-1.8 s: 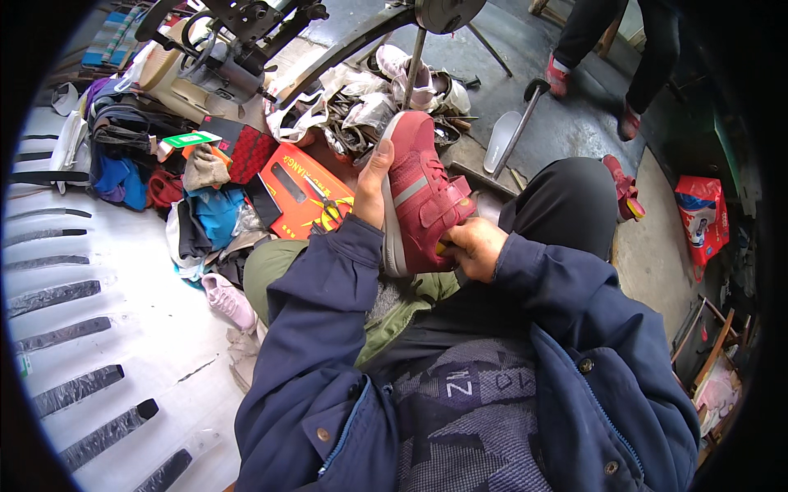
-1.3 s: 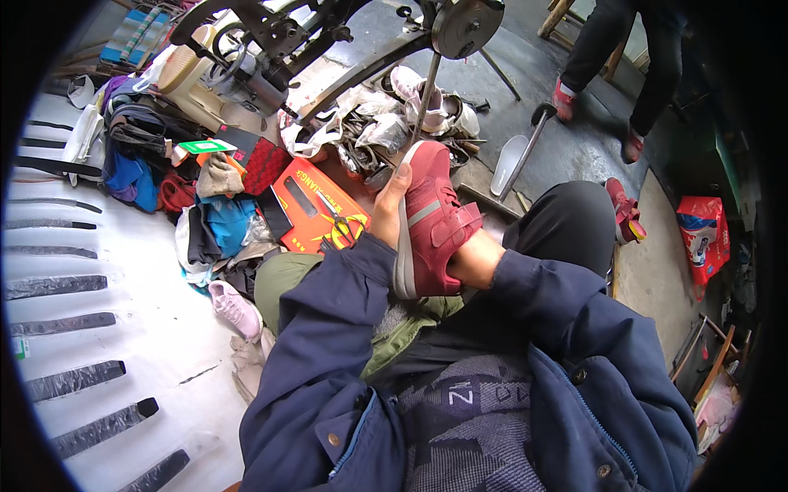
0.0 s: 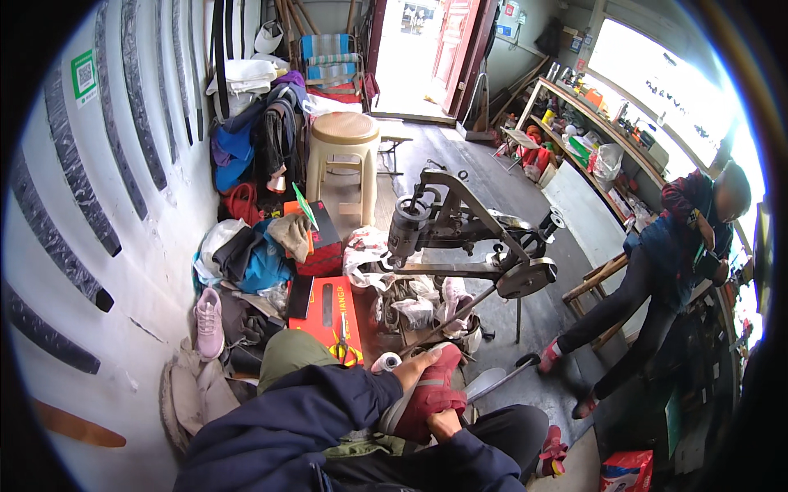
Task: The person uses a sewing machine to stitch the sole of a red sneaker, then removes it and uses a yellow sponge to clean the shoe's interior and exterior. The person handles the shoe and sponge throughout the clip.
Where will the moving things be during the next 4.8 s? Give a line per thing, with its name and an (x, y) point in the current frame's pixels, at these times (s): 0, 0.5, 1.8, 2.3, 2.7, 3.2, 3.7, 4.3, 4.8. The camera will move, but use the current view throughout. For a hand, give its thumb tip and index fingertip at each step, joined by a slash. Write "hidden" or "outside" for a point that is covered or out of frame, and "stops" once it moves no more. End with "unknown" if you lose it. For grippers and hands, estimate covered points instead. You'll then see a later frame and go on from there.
red sneaker with strap: (427, 394) (434, 394) (440, 398) (427, 400) (427, 400) (419, 396) (411, 394) (410, 391) (402, 364)
left hand: (438, 350)/(447, 354) (436, 350)/(447, 351) (437, 350)/(448, 354) (429, 348)/(441, 353) (433, 346)/(446, 352) (430, 341)/(444, 350) (430, 343)/(441, 351) (421, 339)/(438, 348) (407, 318)/(435, 334)
right hand: (426, 416)/(421, 410) (423, 410)/(421, 394) (429, 411)/(426, 395) (422, 418)/(412, 403) (425, 410)/(421, 396) (414, 408)/(406, 395) (412, 435)/(408, 408) (400, 396)/(397, 384) (411, 389)/(406, 370)

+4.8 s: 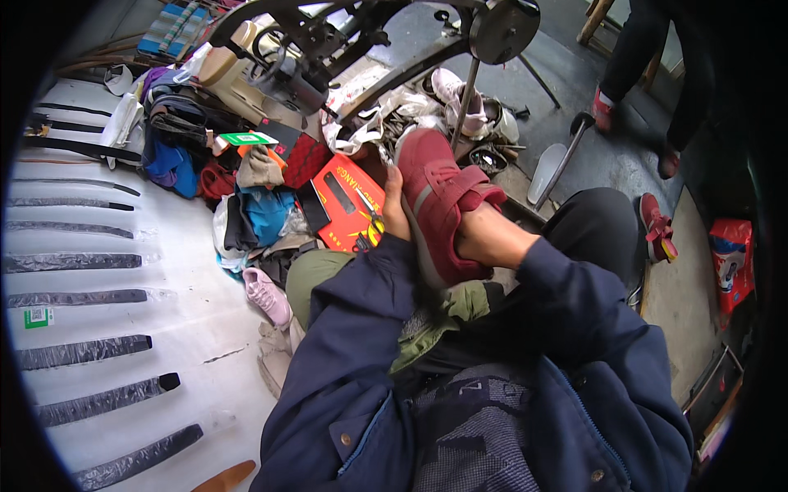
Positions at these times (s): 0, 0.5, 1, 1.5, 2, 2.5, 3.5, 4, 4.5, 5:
red sneaker with strap: (441, 203) (405, 189) (446, 207) (466, 180) (619, 179) (619, 163) stops
red sneaker with strap: (655, 226) (655, 226) (655, 226) (655, 226) (655, 226) (654, 221) (624, 103) (402, 179) (438, 180) (432, 181)
yellow and green insole: (669, 248) (669, 248) (669, 248) (669, 248) hidden hidden (641, 188) (489, 200) (524, 224) (528, 211)
left hand: (385, 165)/(439, 156) (331, 161)/(390, 136) (409, 168)/(441, 153) (463, 213)/(406, 139) (485, 237)/(486, 199) (481, 242)/(483, 214) (526, 224)/(520, 179) (391, 169)/(427, 160) (442, 164)/(450, 161) (430, 160)/(437, 155)
right hand: (452, 236)/(433, 217) (499, 286)/(481, 248) (450, 291)/(459, 279) (516, 188)/(502, 186) (623, 181)/(626, 170) (658, 239)/(667, 235) (662, 148)/(654, 156) (476, 214)/(473, 185) (497, 221)/(494, 212) (511, 212)/(497, 198)

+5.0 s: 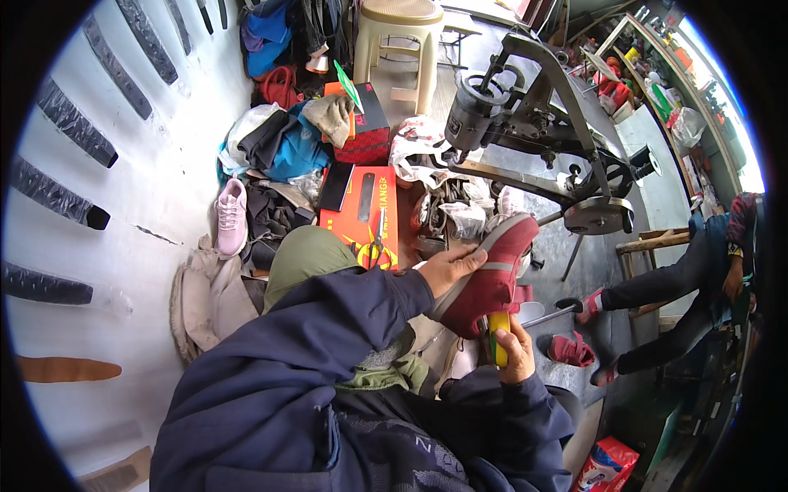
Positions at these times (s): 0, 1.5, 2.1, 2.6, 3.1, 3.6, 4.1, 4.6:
red sneaker with strap: (490, 278) (500, 286) (499, 284) (495, 290) (505, 294) (499, 286) (487, 295) (498, 286)
yellow and green insole: (497, 337) (495, 347) (469, 336) (457, 341) (486, 346) (467, 319) (458, 327) (456, 321)
left hand: (482, 254)/(478, 249) (482, 261)/(492, 270) (467, 254)/(478, 273) (465, 258)/(472, 275) (474, 262)/(484, 282) (467, 261)/(480, 274) (460, 270)/(471, 280) (461, 256)/(480, 275)
right hand: (499, 334)/(493, 315) (491, 323)/(487, 312) (467, 303)/(476, 273) (456, 311)/(453, 282) (481, 309)/(485, 282) (464, 284)/(467, 268) (456, 304)/(460, 282) (454, 307)/(460, 274)

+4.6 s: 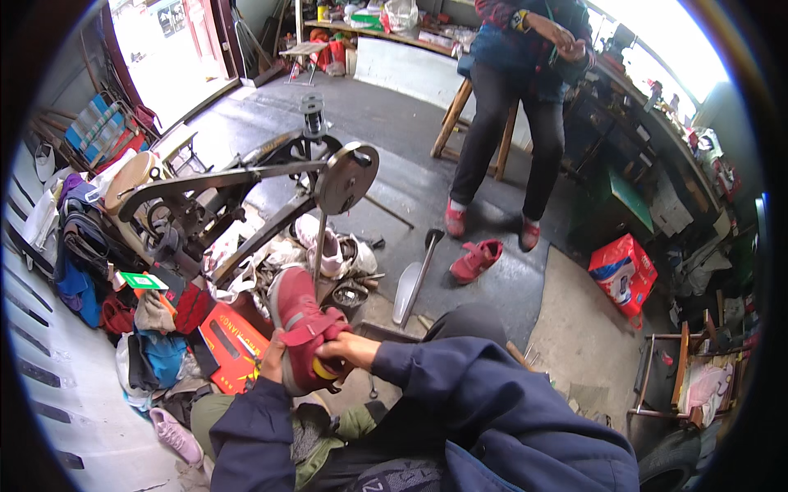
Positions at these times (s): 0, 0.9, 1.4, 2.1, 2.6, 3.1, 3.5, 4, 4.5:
red sneaker with strap: (304, 328) (307, 328) (313, 330) (323, 336) (329, 336) (321, 329) (324, 329) (319, 326) (322, 319)
left hand: (279, 328)/(316, 319) (286, 331)/(316, 321) (289, 329)/(321, 326) (303, 333)/(334, 332) (308, 332)/(335, 333) (297, 327)/(333, 324) (302, 328)/(333, 324) (297, 324)/(324, 314) (296, 325)/(310, 315)
right hand: (318, 360)/(301, 334) (329, 367)/(318, 358) (334, 366)/(333, 353) (339, 381)/(337, 375) (343, 378)/(346, 374) (329, 374)/(329, 367) (341, 370)/(335, 366) (332, 368)/(322, 352) (338, 349)/(323, 341)

